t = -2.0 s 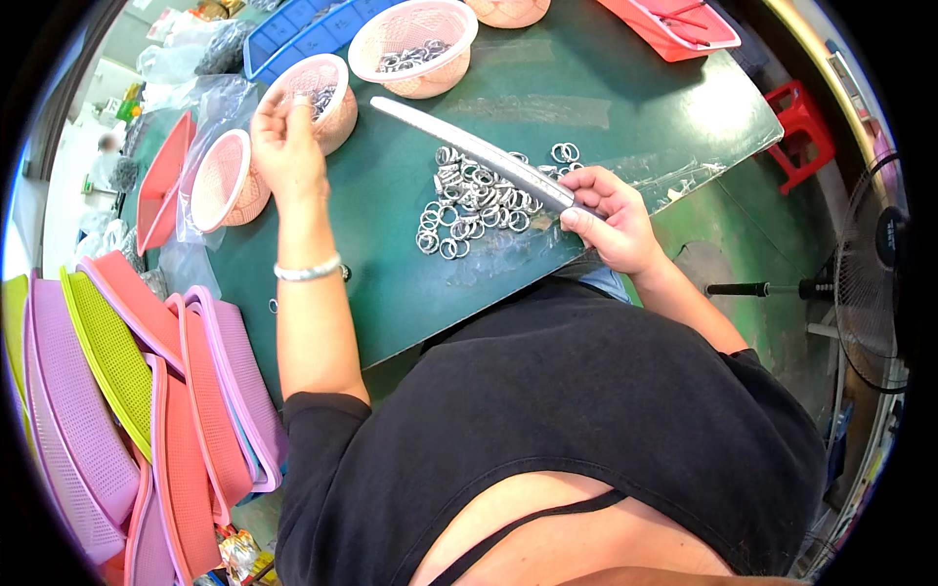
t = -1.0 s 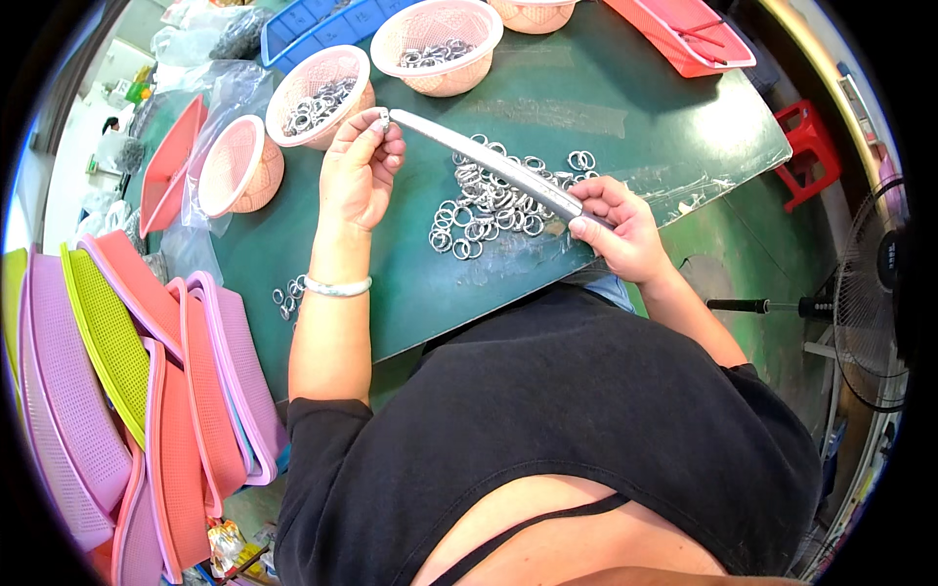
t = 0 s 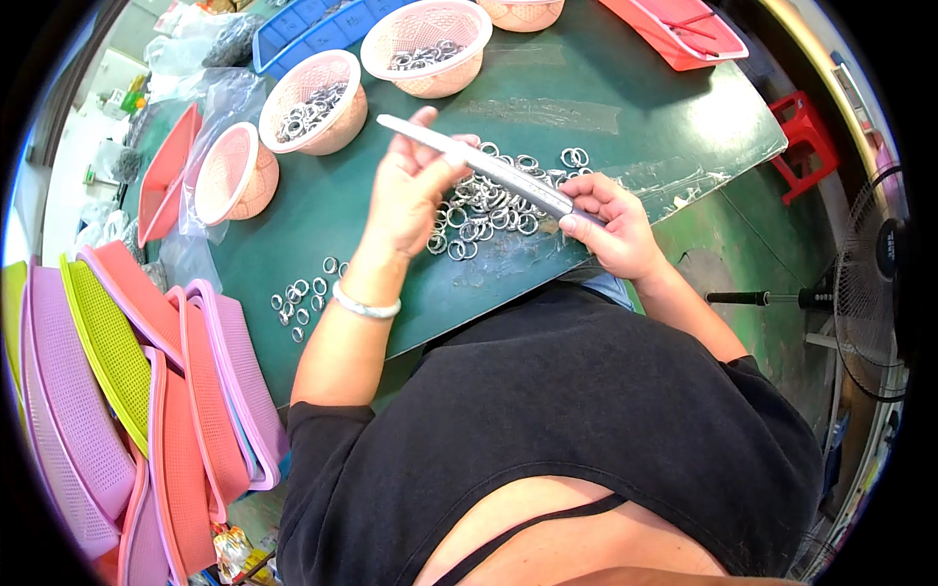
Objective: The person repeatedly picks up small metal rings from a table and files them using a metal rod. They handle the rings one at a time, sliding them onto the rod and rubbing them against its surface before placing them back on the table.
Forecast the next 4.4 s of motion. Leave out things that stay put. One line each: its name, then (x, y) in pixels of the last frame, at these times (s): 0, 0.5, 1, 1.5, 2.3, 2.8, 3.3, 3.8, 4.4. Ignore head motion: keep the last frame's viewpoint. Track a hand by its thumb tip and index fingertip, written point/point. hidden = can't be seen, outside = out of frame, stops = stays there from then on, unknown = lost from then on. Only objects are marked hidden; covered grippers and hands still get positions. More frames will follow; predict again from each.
tapered metal rod: (495, 168) (496, 169) (522, 131) (510, 138) (496, 164) stops
small metal ring: (469, 155) (474, 156) (393, 56) hidden hidden hidden hidden hidden hidden
small metal ring: hidden hidden hidden (453, 150) (383, 121) (391, 115) (444, 141) (453, 146) (454, 150)
left hand: (452, 149)/(435, 114) (464, 155)/(446, 112) (392, 74)/(383, 55) (453, 155)/(444, 147) (378, 122)/(382, 108) (392, 124)/(392, 105) (442, 150)/(433, 101) (453, 156)/(441, 107) (454, 158)/(438, 103)
right hand: (567, 222)/(561, 194) (570, 222)/(564, 194) (588, 204)/(581, 177) (581, 208)/(575, 181) (569, 220)/(562, 194) (566, 221)/(560, 190) (572, 226)/(565, 196) stops

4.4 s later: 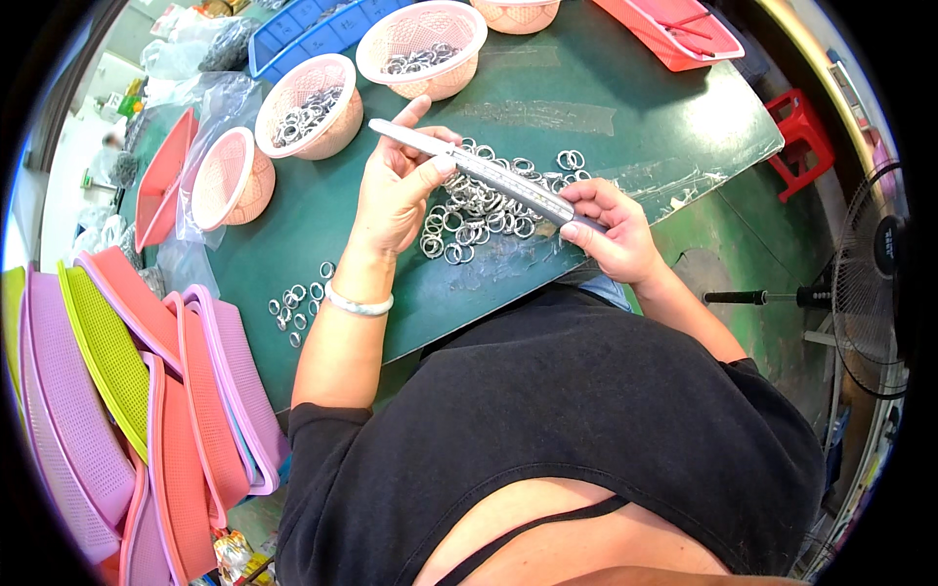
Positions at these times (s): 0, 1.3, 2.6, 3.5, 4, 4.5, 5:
tapered metal rod: (491, 173) (503, 144) (496, 173) (493, 172) (491, 172) (501, 164) (515, 128)
small metal ring: hidden (428, 144) (392, 128) (419, 143) (471, 163) (386, 105) hidden
left hand: (450, 162)/(433, 107) (421, 157)/(427, 151) (376, 130)/(387, 114) (408, 136)/(408, 112) (469, 164)/(458, 125) (389, 107)/(378, 85) (453, 148)/(444, 131)

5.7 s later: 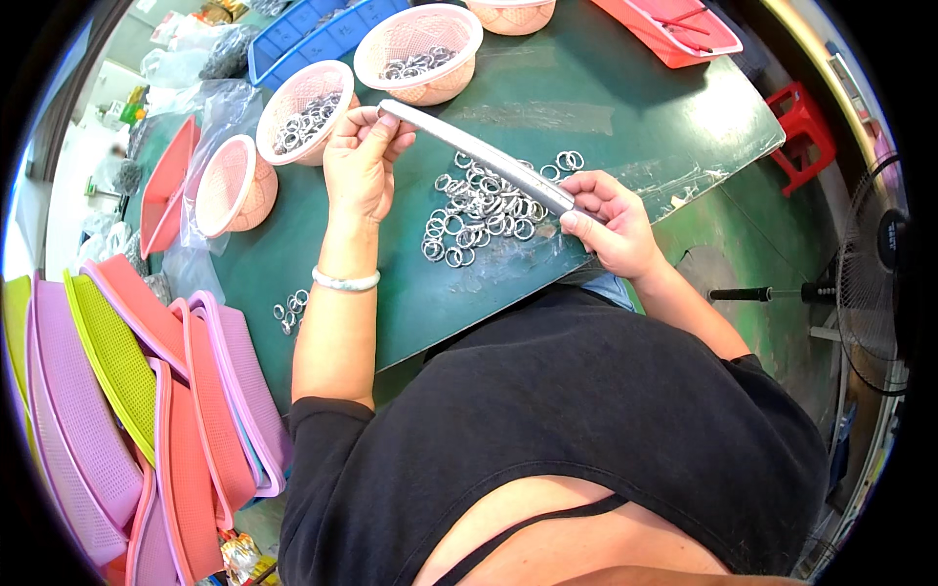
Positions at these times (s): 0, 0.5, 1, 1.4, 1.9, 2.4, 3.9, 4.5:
small metal ring: (384, 114) (372, 115) (436, 133) (439, 138) (439, 140) (436, 145) hidden hidden
left hand: (387, 117)/(383, 114) (360, 117)/(362, 113) (442, 151)/(426, 96) (440, 147)/(422, 99) (444, 149)/(421, 98) (446, 156)/(423, 100) (337, 256)/(330, 239) (431, 182)/(429, 162)

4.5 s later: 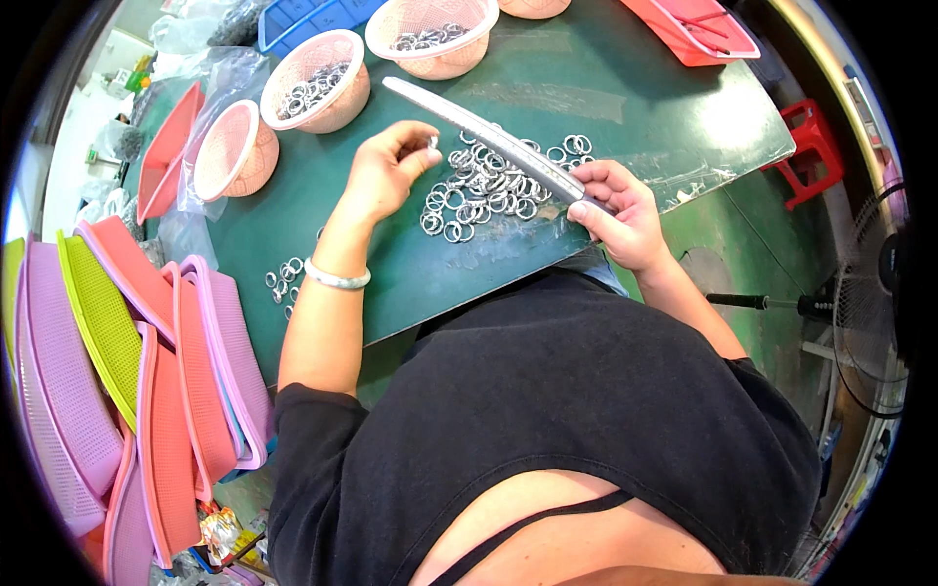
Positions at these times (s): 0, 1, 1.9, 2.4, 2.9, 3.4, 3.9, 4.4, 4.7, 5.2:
tapered metal rod: (503, 142) (496, 159) (479, 159) (481, 153) (523, 139) (527, 149) (516, 165) (516, 167) (508, 168) (498, 170)
small metal ring: (432, 142) (381, 112) (421, 136) (405, 120) hidden hidden hidden hidden hidden hidden
small metal ring: hidden hidden hidden hidden hidden (461, 154) (401, 114) (404, 116) (427, 133) (476, 160)
left hand: (436, 156)/(435, 136) (382, 120)/(380, 89) (415, 150)/(394, 93) (396, 126)/(383, 84) (405, 120)/(402, 102) (451, 165)/(456, 139) (410, 127)/(404, 100) (399, 126)/(401, 103) (431, 143)/(418, 87) (480, 180)/(451, 97)
right hand: (578, 210)/(573, 177) (570, 213)/(563, 183) (560, 222)/(556, 186) (565, 222)/(560, 184) (598, 214)/(593, 184) (597, 216)/(594, 186) (587, 223)/(582, 193) (586, 226)/(579, 195) (582, 228)/(577, 195) (577, 227)/(572, 192)

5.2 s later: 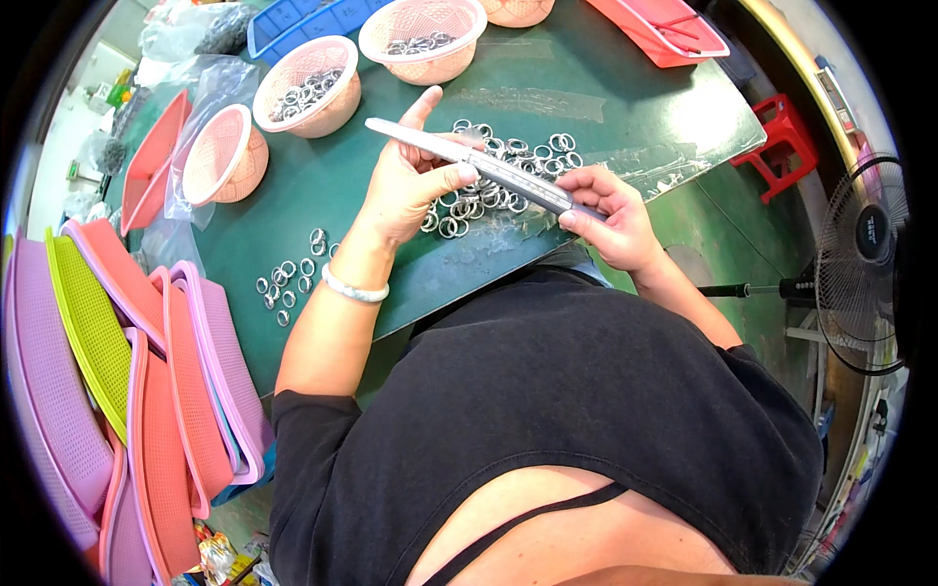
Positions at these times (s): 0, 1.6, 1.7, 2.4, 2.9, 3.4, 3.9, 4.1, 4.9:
tapered metal rod: (490, 167) (518, 147) (518, 147) (496, 148) (510, 134) (525, 120) (542, 117) (539, 122) (519, 146)
small metal ring: hidden (411, 98) (410, 99) (468, 132) (471, 135) (400, 38) hidden hidden hidden
small metal ring: hidden hidden hidden hidden hidden (469, 123) (468, 123) (460, 119) (410, 86)
left hand: (475, 174)/(443, 98) (401, 93)/(407, 87) (399, 95)/(405, 89) (465, 143)/(452, 87) (471, 146)/(453, 89) (399, 38)/(376, 9) (455, 135)/(462, 116) (445, 129)/(446, 118) (393, 90)/(409, 90)
right hand: (566, 218)/(560, 185) (586, 205)/(580, 178) (585, 206)/(580, 179) (568, 206)/(562, 176) unknown

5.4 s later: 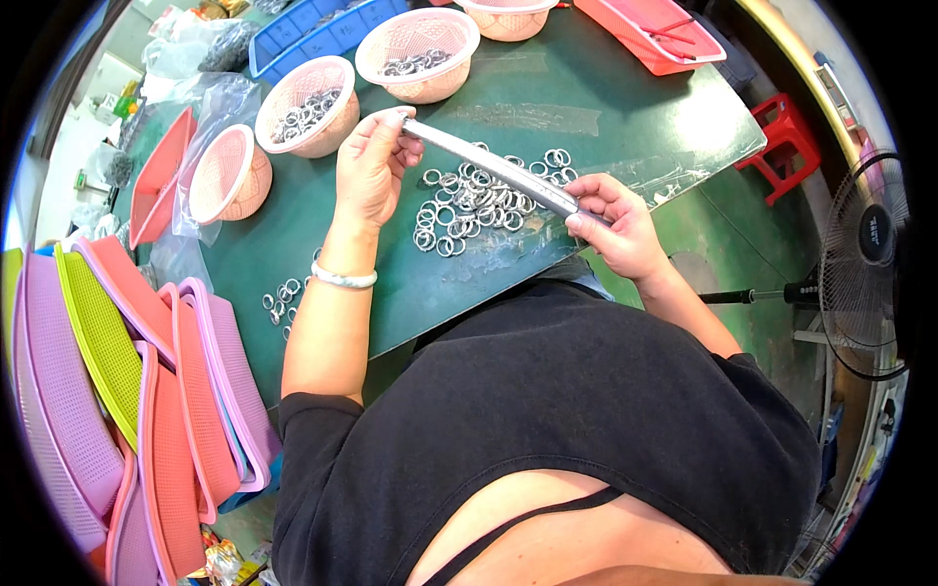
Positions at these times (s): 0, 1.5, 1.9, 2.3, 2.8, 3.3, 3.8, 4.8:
small metal ring: (432, 177) (432, 177) (434, 171) (403, 143) (440, 152) (441, 152) (297, 91) hidden
left hand: (393, 119)/(410, 109) (406, 169)/(402, 142) (424, 178)/(419, 171) (399, 146)/(394, 142) (448, 162)/(426, 117) (446, 162)/(422, 112) (301, 95)/(282, 81) (385, 131)/(389, 125)

